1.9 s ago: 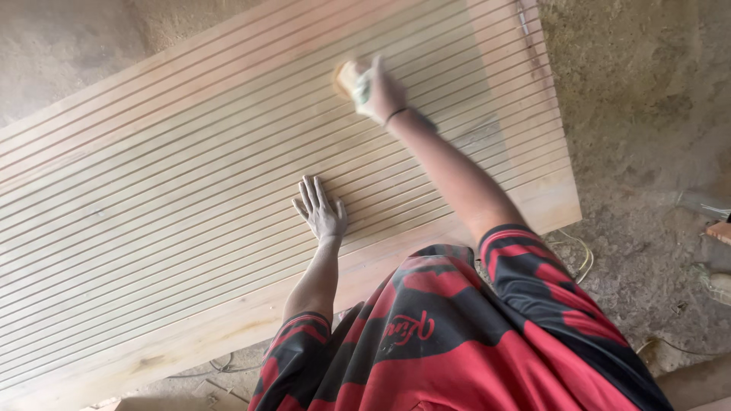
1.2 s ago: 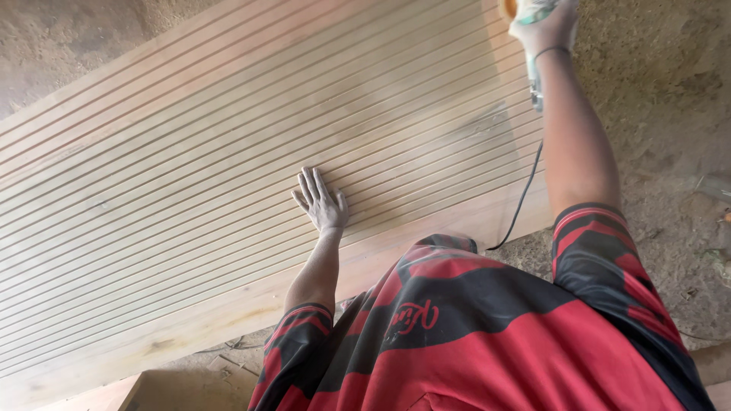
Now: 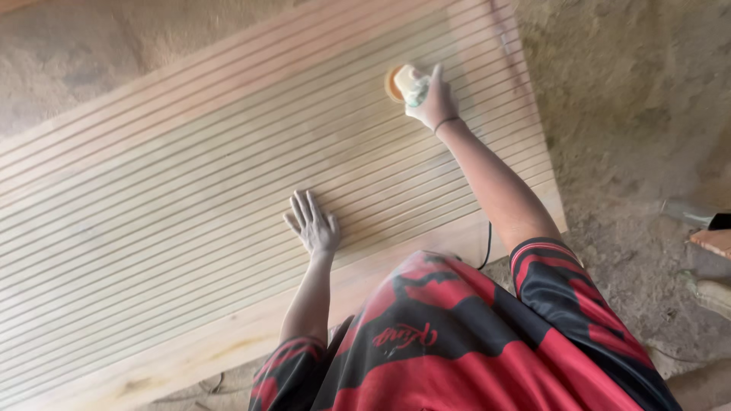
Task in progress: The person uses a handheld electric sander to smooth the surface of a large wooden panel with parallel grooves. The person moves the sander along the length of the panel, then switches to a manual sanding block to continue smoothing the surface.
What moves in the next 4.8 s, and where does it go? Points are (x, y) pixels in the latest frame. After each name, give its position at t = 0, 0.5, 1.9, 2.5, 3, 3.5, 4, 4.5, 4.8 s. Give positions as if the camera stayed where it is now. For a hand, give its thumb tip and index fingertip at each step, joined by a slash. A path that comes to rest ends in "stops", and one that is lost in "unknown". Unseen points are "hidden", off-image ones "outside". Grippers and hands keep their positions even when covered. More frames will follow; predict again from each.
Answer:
white and teal electric disc sander: (413, 91) (511, 23) (455, 39) (482, 4) (335, 73) (411, 24) outside (406, 11) (317, 58)
left hand: (331, 213)/(305, 192) (326, 196)/(296, 179) stops
right hand: (406, 104)/(434, 66) (492, 34)/(559, 10) (440, 56)/(473, 20) (461, 16)/outside (332, 90)/(347, 52) (400, 42)/outside (481, 5)/outside outside (316, 78)/(329, 31)

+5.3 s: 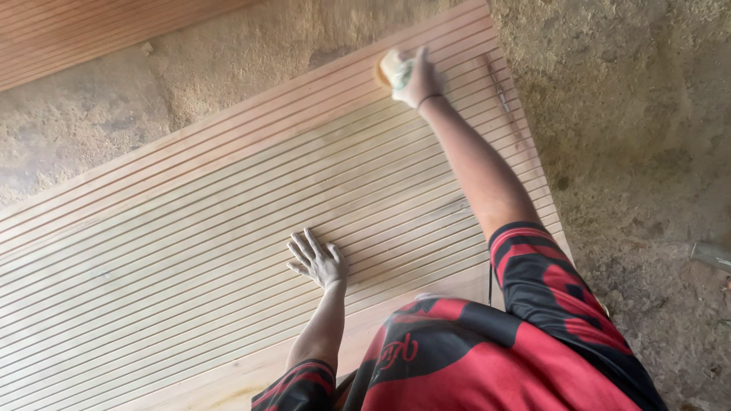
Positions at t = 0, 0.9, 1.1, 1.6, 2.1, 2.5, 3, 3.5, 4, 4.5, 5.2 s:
white and teal electric disc sander: (399, 75) (494, 37) (430, 51) (312, 95) (411, 49) (471, 24) (491, 13) (333, 70) (282, 104) (409, 43) (493, 14)
right hand: (393, 96)/(420, 52) (476, 51)/(532, 23) (414, 67)/(456, 31) (313, 116)/(328, 66) (401, 68)/(439, 18) (454, 40)/(484, 2) (471, 23)/outside (328, 90)/(348, 50) (281, 121)/(289, 76) (399, 62)/(434, 15) (472, 28)/outside

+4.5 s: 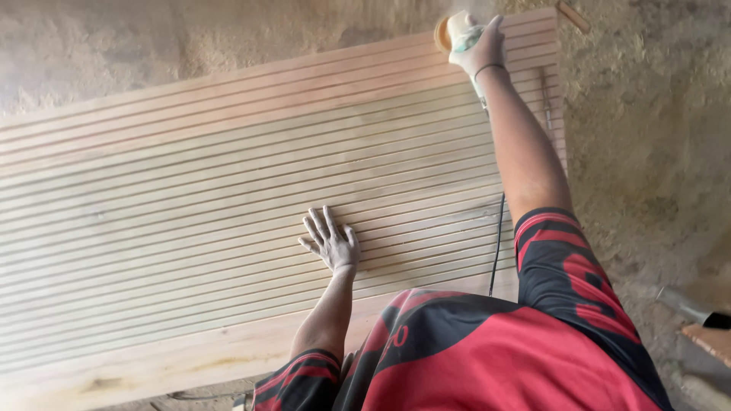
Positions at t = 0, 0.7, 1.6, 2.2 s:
white and teal electric disc sander: (465, 39) (553, 29) (357, 102) (510, 65)
right hand: (451, 55)/(497, 16) (529, 38)/(597, 13) (352, 116)/(384, 72) (493, 84)/(541, 60)

